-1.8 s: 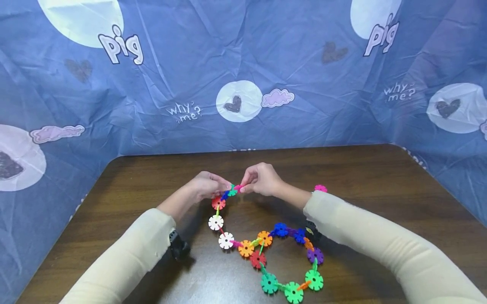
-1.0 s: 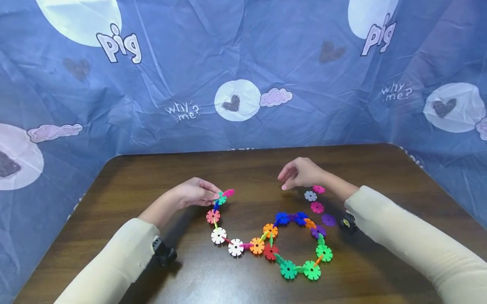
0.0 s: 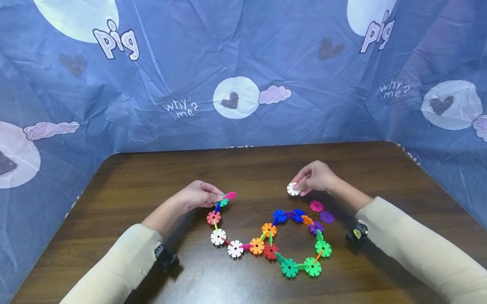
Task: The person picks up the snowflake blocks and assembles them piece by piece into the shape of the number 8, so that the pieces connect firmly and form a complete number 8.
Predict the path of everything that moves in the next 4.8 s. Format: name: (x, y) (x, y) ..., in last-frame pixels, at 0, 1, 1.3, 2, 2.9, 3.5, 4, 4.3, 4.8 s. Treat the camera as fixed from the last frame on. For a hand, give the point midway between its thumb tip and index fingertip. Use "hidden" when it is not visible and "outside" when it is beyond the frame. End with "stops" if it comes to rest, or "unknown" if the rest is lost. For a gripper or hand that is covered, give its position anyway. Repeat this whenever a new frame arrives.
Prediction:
white snowflake block: (293, 189) (248, 191) (244, 192) (237, 193) (234, 193) (226, 193) stops
left hand: (223, 196) (224, 194) (224, 195) (223, 196) (232, 186) (225, 188) stops
right hand: (289, 185) (248, 187) (244, 187) (237, 188) (235, 187) (275, 182) (317, 208) (320, 214) (315, 208)

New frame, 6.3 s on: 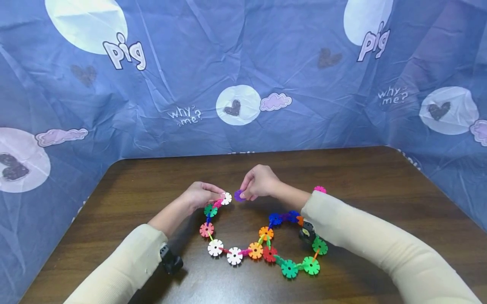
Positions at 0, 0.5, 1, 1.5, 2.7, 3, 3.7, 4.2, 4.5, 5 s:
purple snowflake block: (240, 195) (235, 197) (233, 195) (234, 198) (234, 202) stops
bright pink snowflake block: (320, 190) (320, 190) (320, 190) (320, 190) (320, 188) (321, 189) (300, 193) (260, 197) (247, 200) (244, 204)
right hand: (239, 193) (236, 196) (233, 196) (235, 195) (311, 186) (313, 189) (293, 189) (259, 194) (247, 197) (244, 200)

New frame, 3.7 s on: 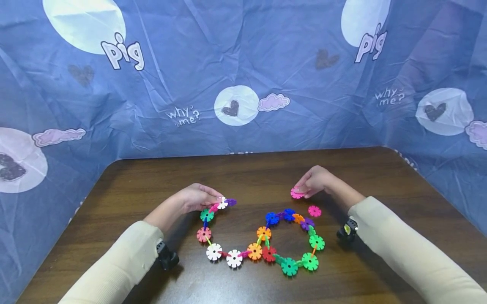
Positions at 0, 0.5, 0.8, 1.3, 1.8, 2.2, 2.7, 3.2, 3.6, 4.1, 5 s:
multicolored snowflake block chain: (263, 233) (263, 234) (263, 234) (264, 233) (264, 235) (271, 233) (273, 232) (271, 231) (263, 231) (260, 229) (255, 227)
white snowflake block: (222, 203) (222, 203) (223, 203) (223, 203) (224, 204) (225, 205) (223, 212) (218, 214) (209, 221) (205, 223) (200, 219)
purple snowflake block: (231, 203) (231, 203) (232, 203) (232, 203) (233, 203) (233, 203) (231, 208) (226, 209) (218, 215) (213, 216) (208, 212)
bright pink snowflake block: (298, 193) (258, 197) (245, 201) (242, 204) (241, 203) (241, 201) (239, 205) (235, 206) (226, 211) (221, 211) (216, 208)
dark pink snowflake block: (314, 211) (314, 211) (314, 211) (314, 211) (314, 211) (314, 211) (314, 211) (314, 211) (314, 211) (314, 213) (295, 192)
left hand: (221, 198) (222, 197) (222, 198) (223, 199) (223, 199) (223, 200) (227, 197) (234, 200) (226, 206) (221, 206) (217, 202)
right hand: (291, 189) (258, 194) (245, 198) (243, 200) (240, 199) (240, 197) (240, 200) (240, 196) (263, 187) (304, 206) (292, 192)

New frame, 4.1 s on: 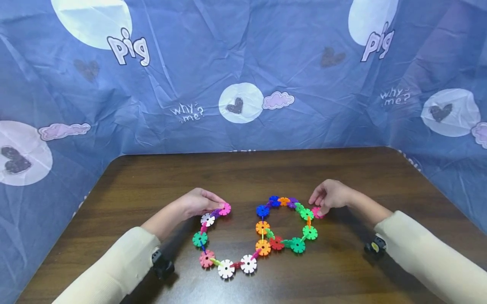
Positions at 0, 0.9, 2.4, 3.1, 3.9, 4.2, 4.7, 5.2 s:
multicolored snowflake block chain: (263, 227) (258, 225) (259, 223) (261, 220) (259, 222) (257, 219) stops
white snowflake block: (208, 220) (203, 216) (206, 215) (209, 216) (210, 216) (213, 219) (217, 220) (218, 219)
purple snowflake block: (216, 213) (211, 209) (214, 208) (217, 208) (219, 209) (221, 212) (226, 215) (227, 214)
bright pink snowflake block: (224, 209) (220, 205) (223, 204) (225, 204) (227, 207) (230, 210) (234, 212) (236, 212)
dark pink snowflake block: (317, 212) (298, 191) (232, 201) (234, 203) (237, 207) (240, 210) (244, 214) (245, 213)
left hand: (224, 203) (220, 199) (223, 199) (224, 199) (228, 201) (230, 205) (234, 207) (236, 206)
right hand: (307, 205) (295, 191) (232, 203) (236, 201) (257, 215) (255, 213) (254, 211) (252, 210)

